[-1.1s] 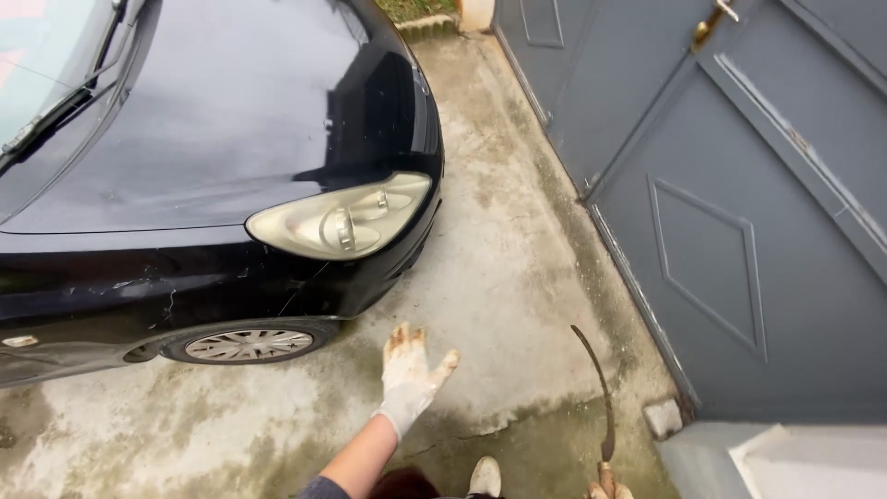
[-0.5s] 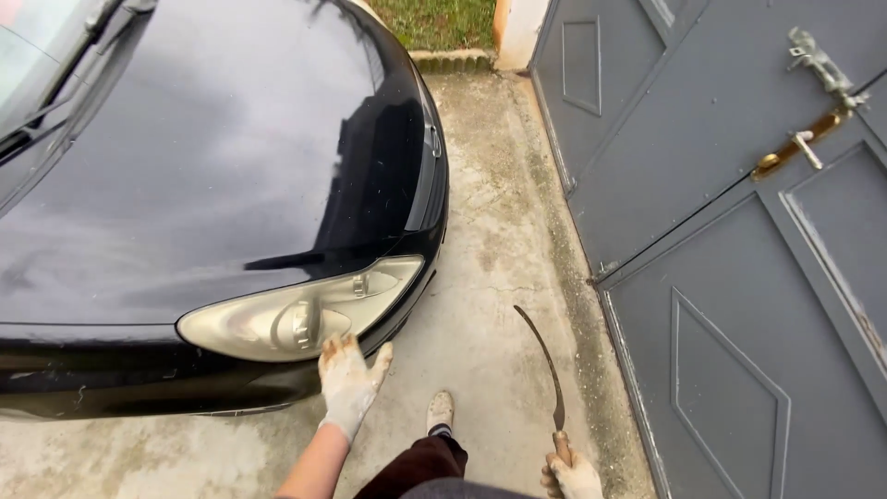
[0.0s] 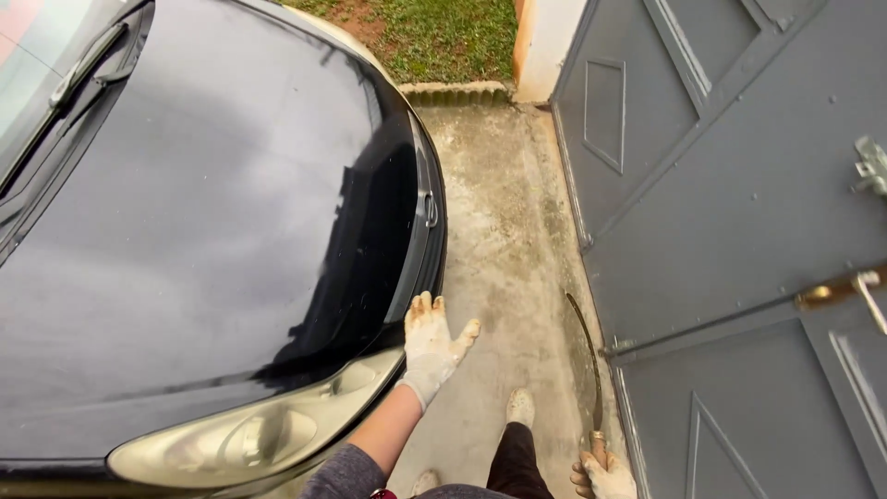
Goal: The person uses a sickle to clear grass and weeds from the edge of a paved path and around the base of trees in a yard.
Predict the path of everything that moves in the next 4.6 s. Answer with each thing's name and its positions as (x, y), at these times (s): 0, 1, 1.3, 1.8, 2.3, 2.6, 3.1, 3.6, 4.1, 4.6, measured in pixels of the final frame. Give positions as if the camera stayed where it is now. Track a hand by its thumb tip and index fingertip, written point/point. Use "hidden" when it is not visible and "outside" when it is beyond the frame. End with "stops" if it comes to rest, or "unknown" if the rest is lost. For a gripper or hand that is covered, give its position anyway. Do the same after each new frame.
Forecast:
curved sickle with wooden handle: (597, 384) (566, 143) (551, 99) (533, 29) outside outside outside outside outside outside
left hand: (475, 323)/(440, 306) (447, 132)/(414, 141) (438, 84)/(407, 95) (434, 26)/(411, 35) outside/(380, 16) outside outside outside unknown
right hand: (581, 450)/(589, 463) (572, 181)/(578, 183) (557, 132)/(559, 137) (539, 52)/(540, 59) (520, 11)/(522, 13) outside outside outside outside outside

